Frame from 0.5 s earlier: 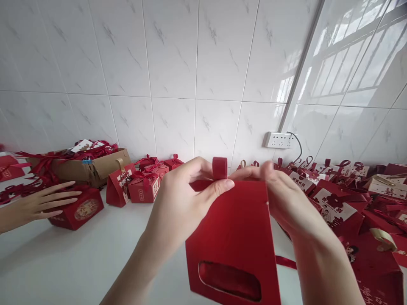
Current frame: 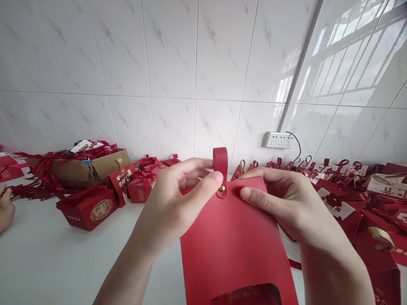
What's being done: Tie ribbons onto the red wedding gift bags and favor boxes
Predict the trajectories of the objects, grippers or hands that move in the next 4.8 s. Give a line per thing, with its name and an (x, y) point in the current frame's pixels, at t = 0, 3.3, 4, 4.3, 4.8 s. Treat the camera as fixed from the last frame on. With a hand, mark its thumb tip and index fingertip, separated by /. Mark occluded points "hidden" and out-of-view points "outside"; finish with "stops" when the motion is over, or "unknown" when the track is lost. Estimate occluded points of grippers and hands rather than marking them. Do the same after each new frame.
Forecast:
red gift box with window and loop handle: (234, 246) (207, 213) (240, 255) (240, 250) (241, 254)
left hand: (223, 169)/(222, 172) (212, 181)/(208, 187) (236, 176)/(233, 198) (236, 175)/(233, 199) (238, 179)/(241, 185)

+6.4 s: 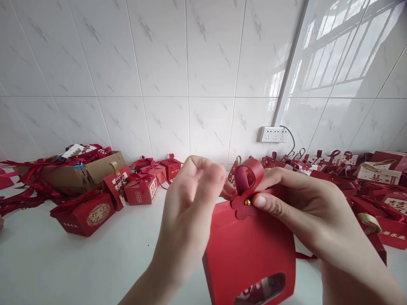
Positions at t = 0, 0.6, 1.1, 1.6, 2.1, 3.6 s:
red gift box with window and loop handle: (250, 254) (254, 255) (246, 256) (249, 257) (262, 258) (240, 234)
left hand: (214, 159)/(228, 183) (239, 181)/(242, 174) (224, 175)/(241, 174) (217, 163)/(238, 172) (208, 155)/(213, 149) (260, 200)/(255, 170)
right hand: (250, 199)/(250, 204) (246, 204)/(247, 207) (245, 206)/(245, 205) (245, 203)/(250, 211) (270, 198)/(273, 207) (269, 207)/(270, 206)

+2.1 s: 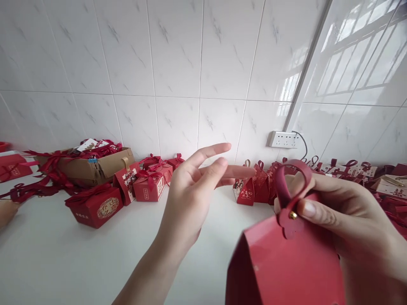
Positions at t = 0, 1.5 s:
red gift box with window and loop handle: (286, 267) (262, 239)
left hand: (228, 156)/(231, 150) (284, 205)/(280, 174)
right hand: (295, 204)/(295, 214) (293, 213)/(296, 213)

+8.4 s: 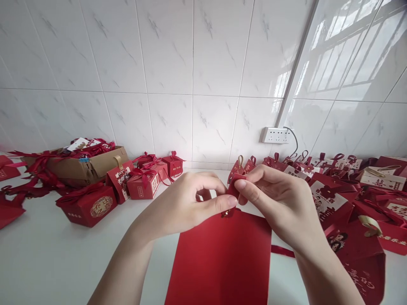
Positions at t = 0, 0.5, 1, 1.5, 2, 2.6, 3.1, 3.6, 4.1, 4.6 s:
red gift box with window and loop handle: (221, 261) (218, 262) (224, 252) (221, 250) (223, 249) (226, 248) (222, 242) (218, 237) (224, 239) (218, 228)
left hand: (237, 198)/(225, 215) (233, 197)/(218, 217) (222, 173)/(210, 197) (223, 174)/(214, 196) (222, 173)/(210, 199) (233, 178)/(224, 193) unknown
right hand: (233, 183)/(239, 196) (236, 192)/(235, 176) (234, 194)/(225, 183) (230, 194)/(223, 193) (232, 193)/(225, 196) (230, 195)/(227, 189) unknown

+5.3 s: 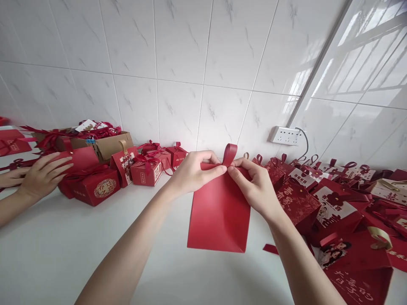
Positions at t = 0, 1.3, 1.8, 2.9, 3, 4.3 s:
red gift box with window and loop handle: (220, 210) (225, 226) (226, 229) (228, 227) (228, 228) (227, 233)
left hand: (227, 166)/(219, 173) (225, 150)/(216, 166) (232, 162)/(222, 172) (233, 161)/(225, 170) (233, 162)/(225, 169) (234, 158)/(225, 170)
right hand: (229, 167)/(226, 172) (228, 178)/(224, 184) (228, 182)/(222, 184) (230, 180)/(225, 183) (230, 180)/(224, 183) (229, 181)/(226, 187)

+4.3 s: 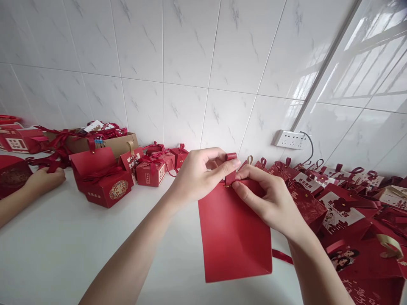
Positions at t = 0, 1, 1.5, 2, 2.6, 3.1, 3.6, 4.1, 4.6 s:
red gift box with window and loop handle: (235, 234) (235, 235) (235, 237) (239, 238) (252, 244) (259, 235) (243, 209) (236, 210) (236, 208)
left hand: (242, 161)/(232, 172) (245, 167)/(237, 173) (243, 167)/(239, 173) (247, 165)/(238, 177) (254, 191)/(253, 172) (266, 198)/(261, 183) (248, 171)/(230, 178) (243, 167)/(220, 179) (240, 162)/(222, 178)
right hand: (236, 183)/(233, 189) (230, 186)/(229, 188) (230, 184)/(227, 188) (232, 184)/(231, 191) (272, 184)/(261, 191) (270, 160)/(258, 164) (255, 163)/(253, 172) (251, 164)/(250, 173) (249, 166)/(247, 173)

